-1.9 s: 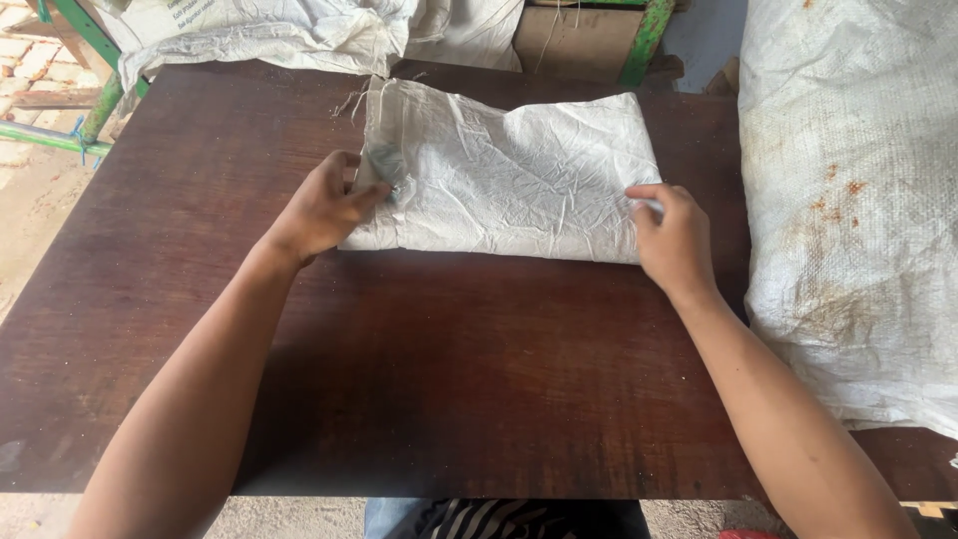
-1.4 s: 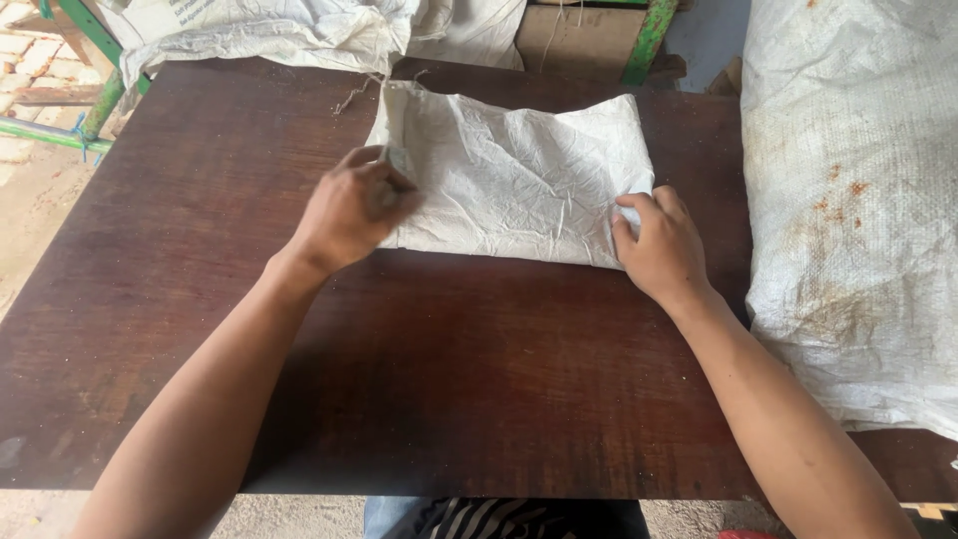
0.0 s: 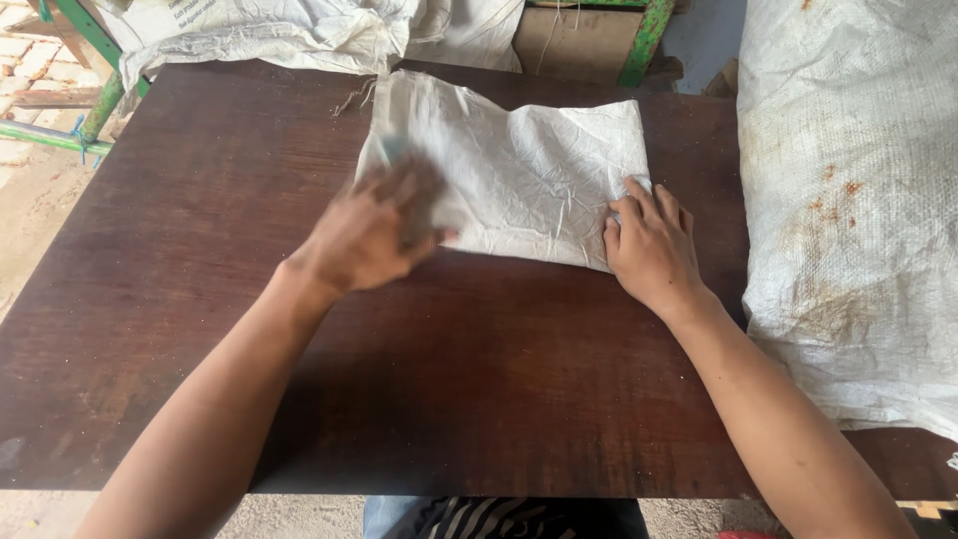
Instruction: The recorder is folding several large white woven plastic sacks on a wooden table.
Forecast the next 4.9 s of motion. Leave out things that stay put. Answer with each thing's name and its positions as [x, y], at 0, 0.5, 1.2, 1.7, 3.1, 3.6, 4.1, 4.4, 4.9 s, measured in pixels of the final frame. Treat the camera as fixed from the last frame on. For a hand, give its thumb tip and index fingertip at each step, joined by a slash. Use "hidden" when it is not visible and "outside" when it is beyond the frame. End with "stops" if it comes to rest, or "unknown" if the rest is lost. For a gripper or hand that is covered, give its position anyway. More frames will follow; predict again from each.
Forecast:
folded white woven plastic sack: [506, 178] [505, 177] [505, 180] [512, 219] [499, 234] [499, 210] [501, 210] [500, 224] [522, 240]
left hand: [449, 212]/[423, 152] [444, 262]/[437, 182] [445, 256]/[435, 181] [436, 242]/[482, 203] [403, 252]/[455, 217] [413, 236]/[428, 191] [408, 224]/[428, 190] [424, 252]/[444, 224] [381, 217]/[440, 192]
right hand: [609, 225]/[617, 208] [609, 222]/[618, 205] [603, 223]/[623, 187] [587, 265]/[604, 276] [627, 253]/[577, 231] [574, 303]/[560, 249] [585, 263]/[569, 244] [593, 282]/[580, 230] [610, 252]/[589, 243]

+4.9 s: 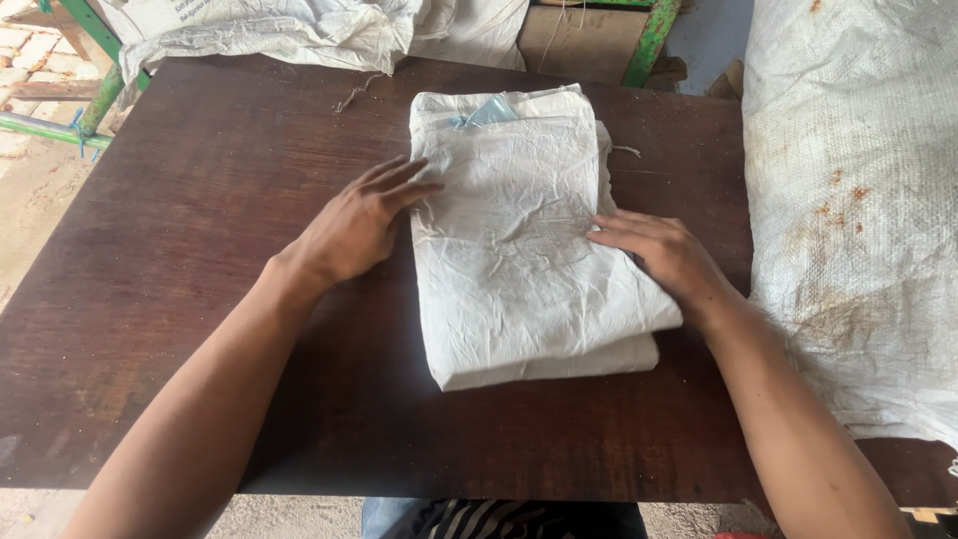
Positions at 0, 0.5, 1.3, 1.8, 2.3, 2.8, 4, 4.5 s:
folded white woven plastic sack: [524, 240] [508, 238] [507, 228] [506, 225] [512, 225] [522, 204] [531, 177] [523, 184]
left hand: [382, 216]/[441, 191] [512, 387]/[530, 279] [413, 361]/[459, 306] [404, 390]/[452, 307] [409, 323]/[454, 250] [423, 250]/[440, 221] [436, 225]/[421, 216] [430, 221]/[410, 235]
right hand: [612, 252]/[591, 243] [580, 295]/[571, 252] [587, 330]/[516, 310] [561, 393]/[516, 332] [613, 325]/[562, 315] [644, 247]/[605, 233] [608, 237]/[604, 234] [603, 222]/[630, 262]

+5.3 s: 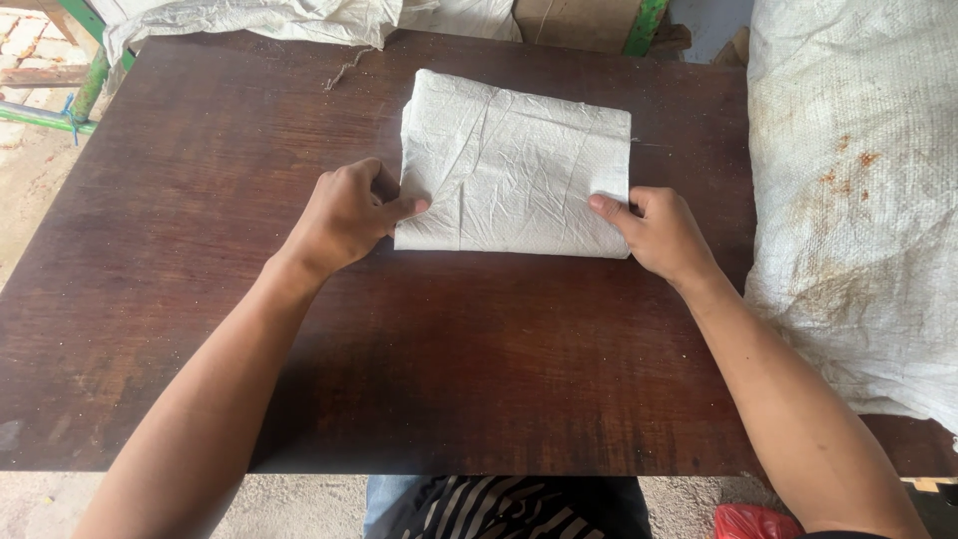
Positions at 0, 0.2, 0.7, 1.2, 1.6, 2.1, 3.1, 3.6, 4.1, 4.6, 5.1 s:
left hand: [425, 208]/[391, 204] [426, 209]/[391, 198] [426, 206]/[389, 156] [424, 213]/[437, 164] [433, 207]/[433, 168] [429, 215]/[430, 169] [427, 202]/[431, 181] [433, 219]/[447, 211] [450, 239]/[459, 240] [443, 212]/[447, 186] [414, 200]/[423, 182]
right hand: [591, 202]/[611, 236] [590, 203]/[609, 234] [578, 214]/[631, 151] [577, 213]/[574, 173] [570, 224]/[569, 177] [566, 224]/[569, 182] [551, 250]/[556, 188] [567, 252]/[553, 189] [581, 241]/[528, 224] [581, 244]/[529, 238] [578, 257]/[526, 213]

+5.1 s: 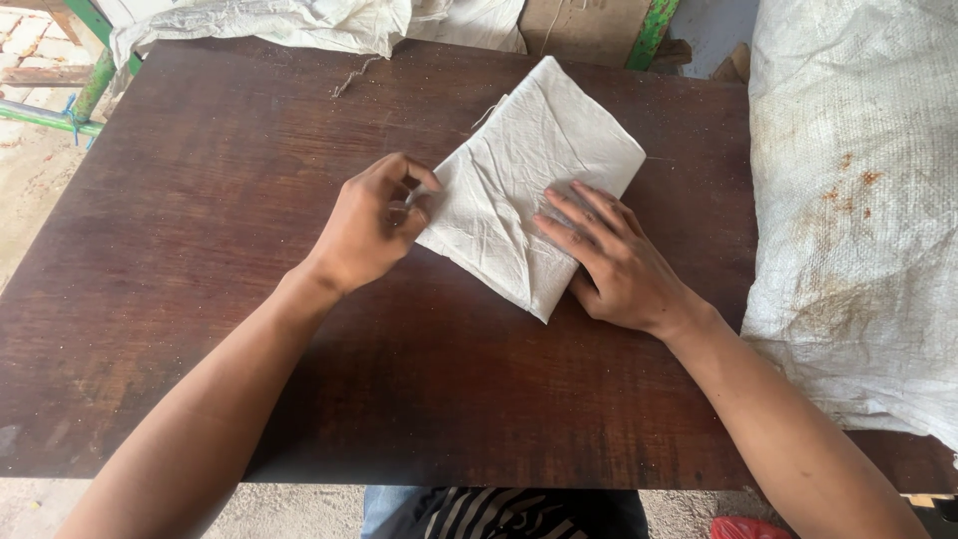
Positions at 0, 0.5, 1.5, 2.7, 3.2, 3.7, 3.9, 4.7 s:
folded white woven plastic sack: [527, 187] [519, 186] [522, 189] [520, 191] [521, 192] [504, 218] stops
left hand: [424, 207]/[434, 189] [410, 214]/[414, 212] [468, 235]/[463, 192] [496, 265]/[498, 200] [504, 268]/[487, 214] [502, 273]/[509, 200] [493, 270]/[504, 209] [493, 273]/[505, 213]
right hand: [584, 266]/[534, 223] [577, 272]/[539, 210] [538, 300]/[540, 224] [538, 287]/[533, 214] [537, 296]/[532, 219] [524, 341]/[514, 275] [522, 326]/[506, 305] [567, 245]/[574, 245]

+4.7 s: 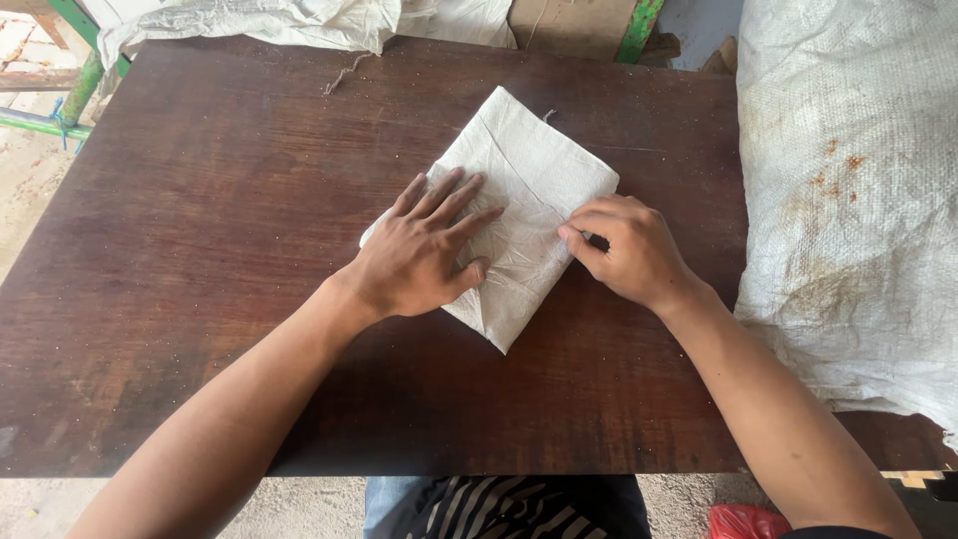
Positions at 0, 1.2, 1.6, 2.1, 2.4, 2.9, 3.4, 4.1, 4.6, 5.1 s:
folded white woven plastic sack: [497, 216] [497, 217] [498, 216] [497, 215] [497, 217] [500, 201] stops
left hand: [486, 264]/[498, 205] [489, 263]/[498, 203] [493, 259]/[498, 198] [487, 248]/[491, 199] [484, 255]/[489, 202] [487, 253]/[489, 196] [485, 253]/[486, 197] [486, 251]/[487, 195] [483, 236]/[477, 185] [482, 236]/[477, 185]
right hand: [560, 236]/[567, 236] [585, 200]/[586, 180] [564, 234]/[565, 206] [514, 327]/[505, 286] [495, 369]/[492, 310] [506, 333]/[502, 295] [513, 339]/[500, 294] [515, 327]/[502, 296] [527, 317]/[507, 291] [522, 318]/[504, 289]

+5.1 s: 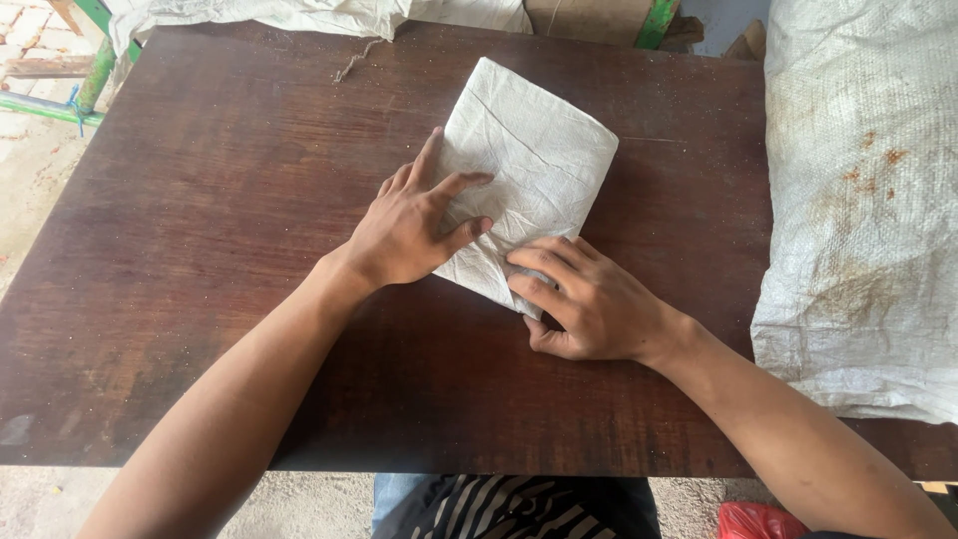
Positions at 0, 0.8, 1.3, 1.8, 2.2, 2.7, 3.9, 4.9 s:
folded white woven plastic sack: [509, 187] [470, 173] [466, 173] [472, 173] [483, 182] [483, 180] [523, 176] [528, 187]
left hand: [492, 228]/[487, 176] [477, 213]/[462, 178] [475, 219]/[457, 174] [449, 188]/[450, 158] [418, 178]/[445, 159] [408, 181]/[439, 168] [455, 207]/[454, 184] [466, 187]/[445, 200]
right hand: [533, 313]/[514, 284] [579, 248]/[563, 223] [563, 250]/[551, 215] [566, 245]/[555, 226] [575, 246]/[578, 245] [563, 266]/[560, 249] [592, 236]/[604, 177] [615, 176]/[621, 226]

